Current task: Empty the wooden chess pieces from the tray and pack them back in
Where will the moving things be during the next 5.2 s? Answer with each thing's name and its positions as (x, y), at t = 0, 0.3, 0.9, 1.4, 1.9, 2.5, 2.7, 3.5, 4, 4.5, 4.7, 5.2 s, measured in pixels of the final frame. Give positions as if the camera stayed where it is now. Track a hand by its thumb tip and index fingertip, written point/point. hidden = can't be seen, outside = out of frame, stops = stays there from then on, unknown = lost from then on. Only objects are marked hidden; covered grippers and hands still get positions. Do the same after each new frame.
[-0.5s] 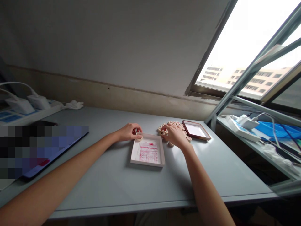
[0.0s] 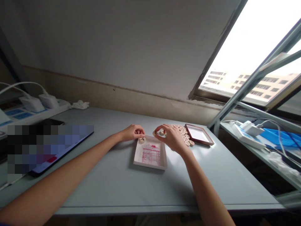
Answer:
round wooden chess piece: (155, 134) (147, 141) stops
round wooden chess piece: hidden hidden (163, 134) (159, 136) (153, 141) stops
round wooden chess piece: hidden hidden hidden hidden hidden (169, 141) (168, 140) (158, 142) (159, 134) stops
round wooden chess piece: hidden hidden hidden hidden hidden hidden hidden hidden (172, 141) (147, 143) (141, 144) (141, 143)
left hand: (146, 136)/(144, 136) (145, 137)/(144, 136) (145, 137)/(145, 137) (149, 143)/(148, 137) (147, 142)/(148, 137) (145, 136)/(144, 137) stops
right hand: (156, 134)/(157, 133) (149, 143)/(147, 140) (165, 135)/(165, 131) (160, 138)/(159, 135) (156, 142)/(157, 136) (169, 143)/(169, 141) (167, 140)/(168, 138) (159, 144)/(159, 141) (176, 148)/(172, 142) (149, 146)/(146, 141) (142, 147)/(139, 142) (143, 144)/(142, 144)

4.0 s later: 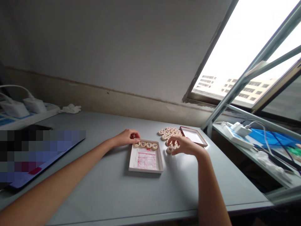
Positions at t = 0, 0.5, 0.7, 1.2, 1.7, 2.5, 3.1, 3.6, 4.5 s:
white square tray: (146, 157) (147, 158) (146, 159) (146, 157) (147, 141) (145, 146) stops
round wooden chess piece: (168, 144) (142, 147) (136, 149) (136, 147) (137, 139) stops
round wooden chess piece: hidden hidden hidden hidden (162, 137) (143, 138) stops
round wooden chess piece: hidden hidden hidden hidden hidden hidden (167, 134) (162, 138) (148, 141)
left hand: (140, 141)/(139, 141) (140, 141)/(140, 141) (139, 141)/(139, 141) (141, 139)/(139, 140) (136, 130)/(135, 129) (141, 138)/(141, 131) (138, 135)/(140, 131) stops
right hand: (171, 151)/(167, 145) (144, 151)/(141, 146) (138, 152)/(134, 147) (138, 149)/(138, 149) (164, 138)/(164, 136) (144, 144)/(143, 138) (166, 136)/(166, 134) (162, 140)/(163, 138) (166, 137)/(166, 136)

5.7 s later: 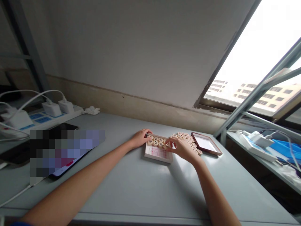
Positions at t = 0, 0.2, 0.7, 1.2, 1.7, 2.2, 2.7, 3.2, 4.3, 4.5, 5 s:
round wooden chess piece: hidden hidden (186, 153) (152, 144) (151, 148) stops
round wooden chess piece: hidden hidden hidden hidden hidden (191, 153) (161, 145) (156, 148) stops
left hand: (150, 138)/(153, 134) (151, 138)/(153, 134) (151, 137)/(152, 134) (153, 137)/(153, 136) (152, 137)/(153, 136) (152, 137)/(153, 136) (152, 137)/(152, 136) (152, 137)/(153, 135) (152, 137)/(152, 136) (153, 137)/(152, 135) (153, 150)/(152, 135)
right hand: (167, 148)/(166, 146) (167, 147)/(168, 147) (189, 156)/(185, 150) (155, 149)/(153, 145) (153, 149)/(154, 148) (194, 157)/(193, 152) (163, 151)/(163, 146) (158, 150)/(159, 150) (165, 152)/(164, 149) (170, 147)/(169, 147) (179, 142)/(179, 140)

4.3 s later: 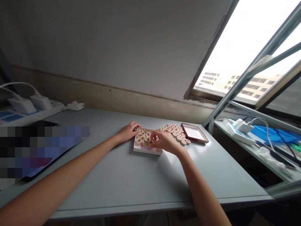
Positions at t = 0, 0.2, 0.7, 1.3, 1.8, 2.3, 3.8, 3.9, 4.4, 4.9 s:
round wooden chess piece: hidden hidden (167, 133) (158, 141) (157, 143) stops
round wooden chess piece: hidden hidden hidden hidden hidden hidden hidden hidden (163, 134) (147, 146)
left hand: (140, 130)/(141, 129) (141, 130)/(141, 129) (141, 143)/(141, 129) (144, 141)/(142, 128) (145, 142)/(142, 129) (143, 134)/(141, 129) (140, 132)/(140, 129) stops
right hand: (153, 144)/(152, 141) (158, 139)/(157, 139) (167, 133)/(168, 132) (158, 142)/(157, 139) (158, 146)/(158, 145) (165, 132)/(164, 126) (147, 141)/(147, 141) (156, 134)/(156, 132) (163, 133)/(164, 132) (150, 149)/(147, 144)

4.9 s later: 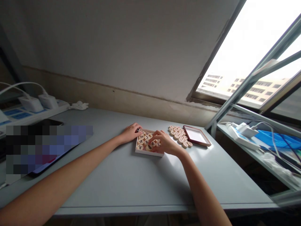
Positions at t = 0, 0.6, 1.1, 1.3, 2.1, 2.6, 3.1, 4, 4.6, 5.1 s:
round wooden chess piece: hidden hidden hidden (172, 136) (151, 145) (151, 149) stops
round wooden chess piece: hidden hidden hidden hidden hidden hidden hidden (159, 146) (160, 153) (160, 153)
right hand: (152, 149)/(149, 145) (154, 146)/(152, 146) (172, 134)/(171, 135) (172, 136)/(171, 136) (155, 149)/(150, 142) (156, 150)/(150, 146) (157, 149)/(156, 150) (162, 148)/(160, 142) (161, 142)/(162, 141) (177, 137)/(176, 135)

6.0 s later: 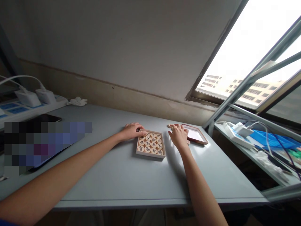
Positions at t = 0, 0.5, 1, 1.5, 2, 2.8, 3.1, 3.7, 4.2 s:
round wooden chess piece: hidden (170, 131) (156, 130) (149, 133) stops
round wooden chess piece: hidden hidden hidden (169, 125) (163, 128) (154, 134) stops
left hand: (147, 132)/(144, 131) (144, 129)/(144, 131) (144, 129)/(144, 131) (144, 129)/(144, 130) (141, 126)/(143, 130) stops
right hand: (170, 130)/(170, 127) (170, 131)/(170, 131) (156, 131)/(156, 126) (149, 135)/(148, 131) (166, 130)/(167, 124) (153, 135)/(152, 130) stops

